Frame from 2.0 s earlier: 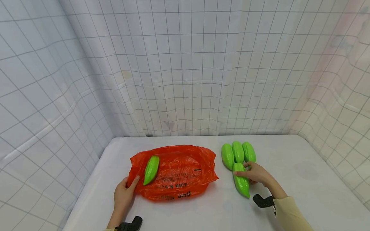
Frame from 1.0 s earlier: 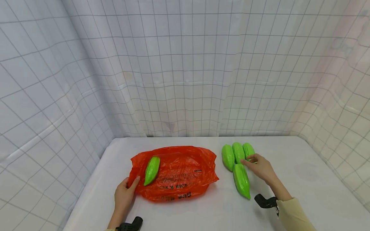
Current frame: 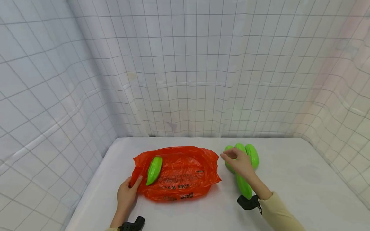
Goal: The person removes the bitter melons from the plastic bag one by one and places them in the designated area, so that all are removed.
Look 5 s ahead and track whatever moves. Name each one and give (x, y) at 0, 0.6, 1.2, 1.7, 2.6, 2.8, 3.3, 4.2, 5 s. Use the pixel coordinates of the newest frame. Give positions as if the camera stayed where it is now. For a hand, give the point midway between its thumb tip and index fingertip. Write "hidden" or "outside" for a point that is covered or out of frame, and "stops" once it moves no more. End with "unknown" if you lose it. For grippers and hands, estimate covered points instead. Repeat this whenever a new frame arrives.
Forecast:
right hand: (217, 155) (196, 153) (178, 155) (165, 158) (156, 160) (154, 164) (153, 163) stops

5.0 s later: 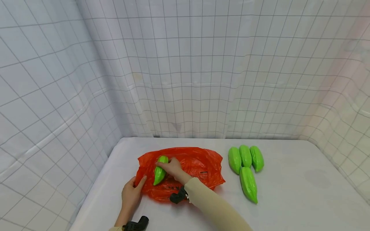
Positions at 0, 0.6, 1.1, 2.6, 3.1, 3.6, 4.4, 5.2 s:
green bitter melon: (161, 169) (165, 168) (168, 168) (187, 161) (199, 159) (211, 159) (231, 161) (250, 169)
right hand: (156, 162) (161, 161) (163, 161) (182, 153) (194, 150) (207, 151) (227, 152) (244, 159)

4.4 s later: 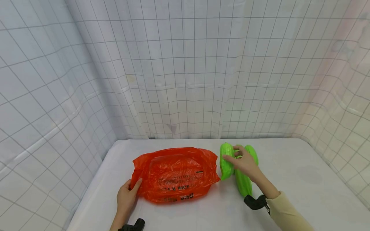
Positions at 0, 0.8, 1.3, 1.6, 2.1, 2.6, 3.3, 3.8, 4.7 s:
green bitter melon: (227, 160) (245, 168) (252, 173) (255, 176) (257, 179) (257, 180) (257, 182) stops
right hand: (222, 152) (239, 159) (246, 163) (249, 166) (250, 170) (252, 170) (250, 173) stops

